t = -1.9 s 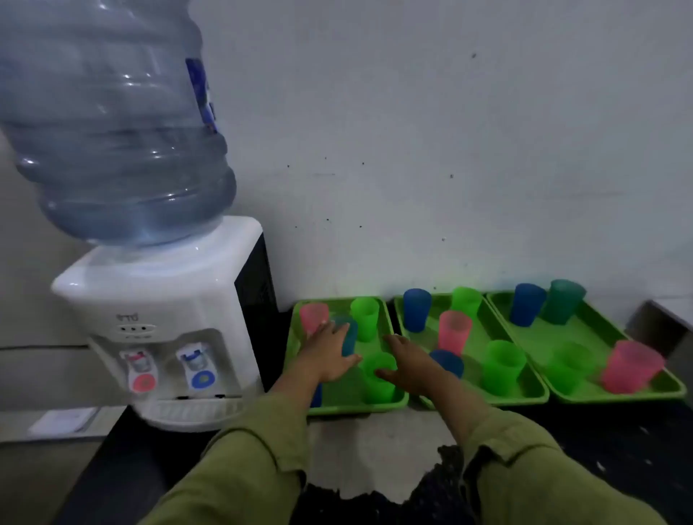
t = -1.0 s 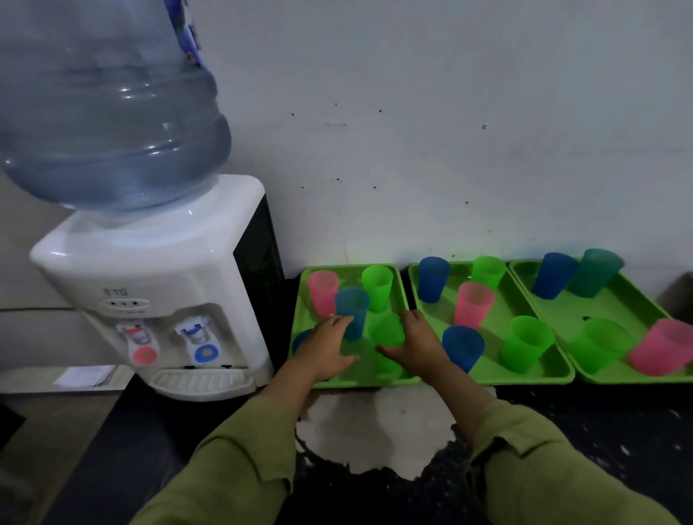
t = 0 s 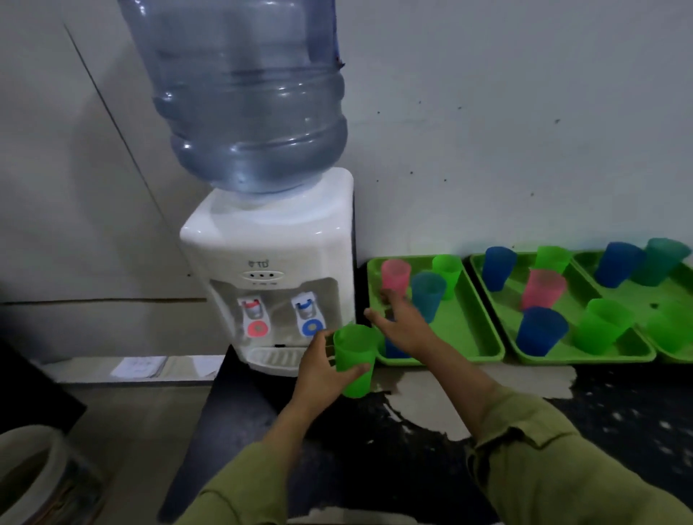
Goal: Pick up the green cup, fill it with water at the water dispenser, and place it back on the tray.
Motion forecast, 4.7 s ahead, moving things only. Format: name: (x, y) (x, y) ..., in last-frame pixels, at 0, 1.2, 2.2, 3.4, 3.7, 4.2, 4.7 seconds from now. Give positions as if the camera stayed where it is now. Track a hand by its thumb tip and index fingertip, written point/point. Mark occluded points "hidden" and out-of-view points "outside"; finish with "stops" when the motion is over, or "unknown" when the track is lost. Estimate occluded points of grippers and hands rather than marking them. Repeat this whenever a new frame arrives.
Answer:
green plastic cup: (355, 358) (261, 349) (259, 344) stops
left hand: (370, 368)/(343, 337) (272, 357)/(261, 331) (266, 359)/(255, 327) stops
right hand: (364, 311)/(378, 291) (322, 330)/(339, 320) (260, 315)/(258, 328) (332, 295)/(353, 289) (333, 295)/(356, 285) (329, 298)/(351, 290) (263, 305)/(270, 322)

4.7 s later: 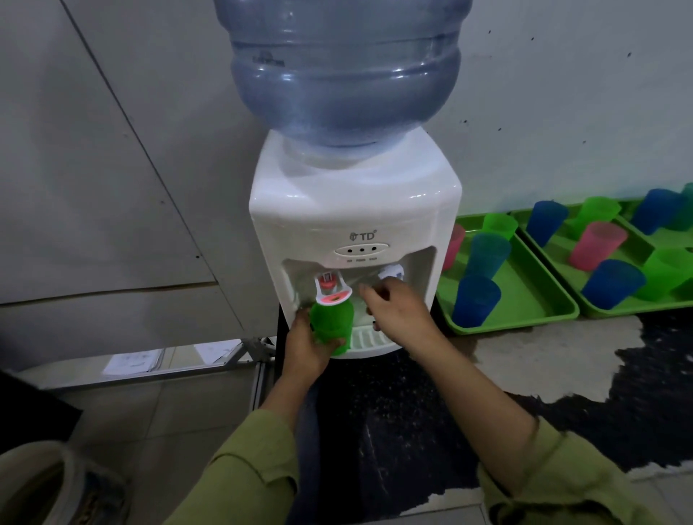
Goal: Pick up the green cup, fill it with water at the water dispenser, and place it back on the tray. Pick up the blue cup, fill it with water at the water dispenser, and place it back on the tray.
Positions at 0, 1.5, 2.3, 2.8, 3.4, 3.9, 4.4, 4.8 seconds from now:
green plastic cup: (332, 324) (375, 364) (541, 303) (528, 289) (532, 290) stops
dark blue plastic cup: (475, 301) (475, 301) (475, 301) (475, 301) (475, 301) (475, 301) (477, 296) (481, 283)
left hand: (348, 344)/(324, 310) (397, 383)/(363, 361) (574, 315)/(534, 291) (555, 300)/(521, 278) (553, 301)/(517, 278) (491, 330)/(482, 318) (424, 352)/(418, 340) (388, 337)/(382, 327)
right hand: (360, 284)/(367, 303) (461, 345)/(461, 343) (573, 326)/(563, 301) (581, 332)/(562, 309) (579, 334)/(560, 306) (517, 343)/(512, 304) (469, 314)/(491, 278) (464, 297)/(496, 269)

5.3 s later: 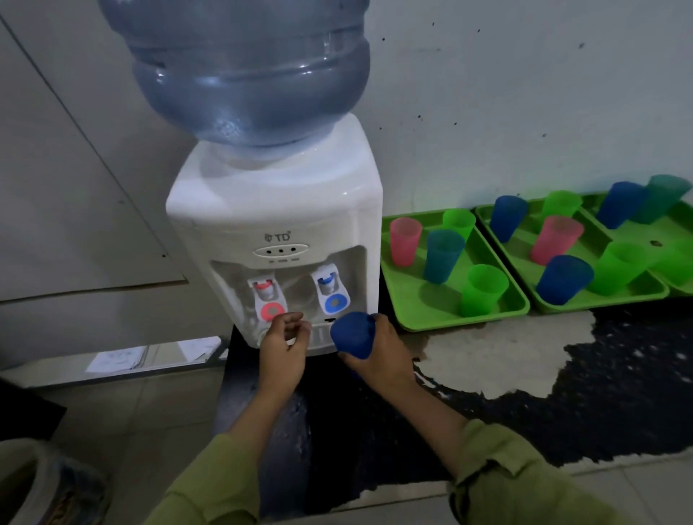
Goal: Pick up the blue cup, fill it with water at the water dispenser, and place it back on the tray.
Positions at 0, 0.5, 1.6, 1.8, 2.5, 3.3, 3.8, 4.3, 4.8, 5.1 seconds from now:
dark blue plastic cup: (353, 334) (344, 318) stops
blue and white tap lever: (335, 301) (335, 301) (312, 303) (309, 296) (308, 297) (309, 298) (308, 299) (308, 299) (310, 301) (320, 309)
left hand: (304, 323)/(303, 318) (308, 312)/(307, 306) (293, 298)/(300, 313) (289, 289)/(292, 306) (290, 291)/(294, 308) (290, 291)/(292, 307) (291, 292)/(293, 309) (291, 291)/(296, 308) (293, 295)/(296, 310) (305, 302)/(302, 323)
right hand: (337, 354)/(366, 318) (324, 334)/(354, 304) (327, 333)/(357, 311) stops

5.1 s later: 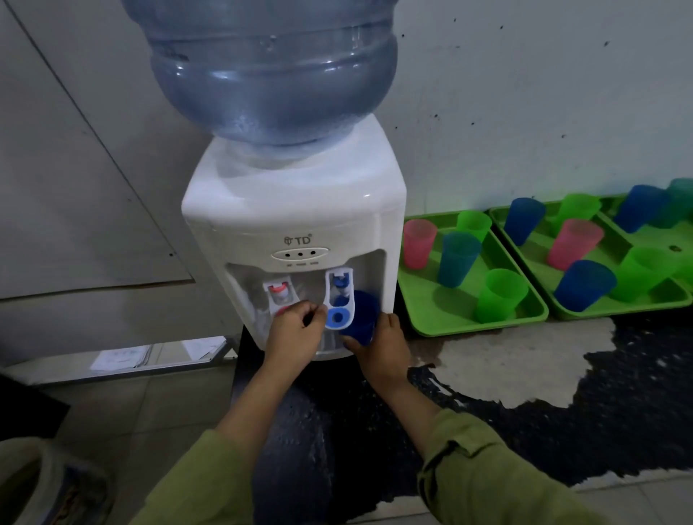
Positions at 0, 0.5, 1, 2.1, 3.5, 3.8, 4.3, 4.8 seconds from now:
dark blue plastic cup: (361, 318) (360, 320) (361, 326) (454, 295) stops
teal-blue plastic cup: (458, 259) (458, 259) (458, 259) (458, 259) (458, 254) (461, 227) (428, 285) (365, 346)
blue and white tap lever: (338, 315) (348, 308) stops
left hand: (322, 307)/(319, 330) (330, 300)/(329, 316) (334, 310)/(332, 316) (430, 333)/(417, 317) (424, 326)/(407, 306) (425, 325)/(413, 306) (378, 356)/(367, 337) (368, 375)/(355, 334)
right hand: (343, 337)/(372, 316) (345, 339)/(370, 318) (347, 347)/(371, 326) (442, 316)/(463, 299) (456, 259)/(473, 238) (458, 241)/(479, 214) (412, 296)/(448, 272) (351, 366)/(380, 330)

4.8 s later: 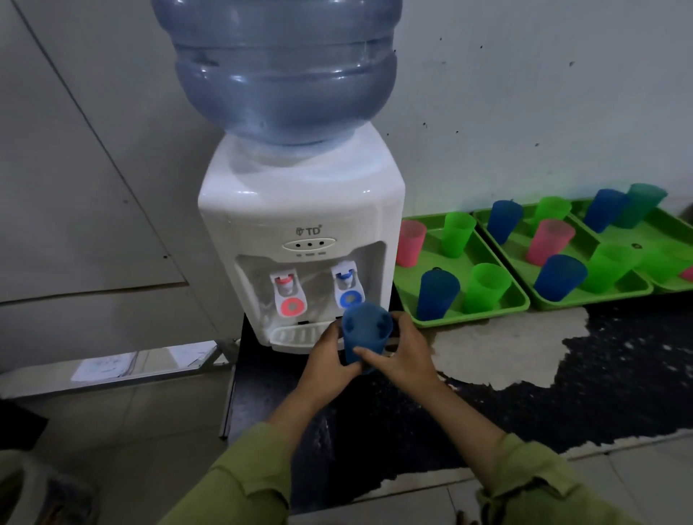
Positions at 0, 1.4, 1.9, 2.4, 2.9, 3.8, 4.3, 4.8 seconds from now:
teal-blue plastic cup: (366, 333) (341, 312) (347, 309) stops
left hand: (370, 359)/(357, 322) (356, 332)/(336, 301) (363, 330)/(339, 301) (364, 330)/(338, 294) (356, 329)/(334, 295) stops
right hand: (355, 351)/(381, 318) (361, 304)/(369, 311) (365, 277)/(370, 296) (368, 260)/(390, 232) (373, 255)/(390, 227) (373, 256)/(393, 226) (372, 255)/(391, 229) (363, 262)/(374, 287)

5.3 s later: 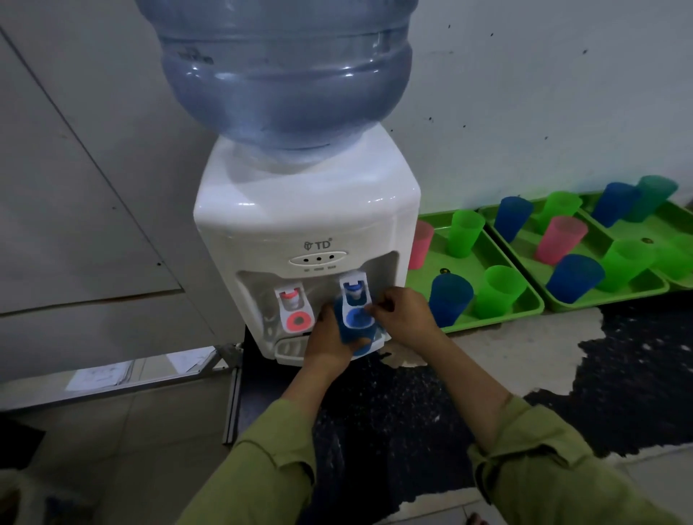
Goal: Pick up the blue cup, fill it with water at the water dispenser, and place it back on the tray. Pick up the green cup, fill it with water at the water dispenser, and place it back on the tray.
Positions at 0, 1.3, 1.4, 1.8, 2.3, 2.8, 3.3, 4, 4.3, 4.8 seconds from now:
teal-blue plastic cup: (355, 326) (437, 317) (460, 288) (479, 222) (460, 253) (461, 257) stops
green plastic cup: (465, 233) (465, 233) (465, 233) (465, 233) (465, 233) (465, 233) (462, 230) (478, 204) (482, 235) (410, 332)
left hand: (366, 340)/(338, 308) (456, 332)/(422, 302) (480, 301)/(445, 274) (499, 230)/(462, 214) (472, 264)/(444, 238) (478, 269)/(442, 243) (474, 256)/(443, 242) (480, 235)/(447, 206) (508, 258)/(475, 218) (432, 359)/(401, 316)
right hand: (368, 306)/(385, 317) (472, 256)/(474, 259) (489, 238)/(491, 241) (511, 235)/(511, 236) (505, 266)/(501, 257) (505, 263)/(503, 259) (467, 231)/(478, 201) (481, 201)/(491, 172) (488, 234)/(496, 200) (404, 344)/(418, 291)

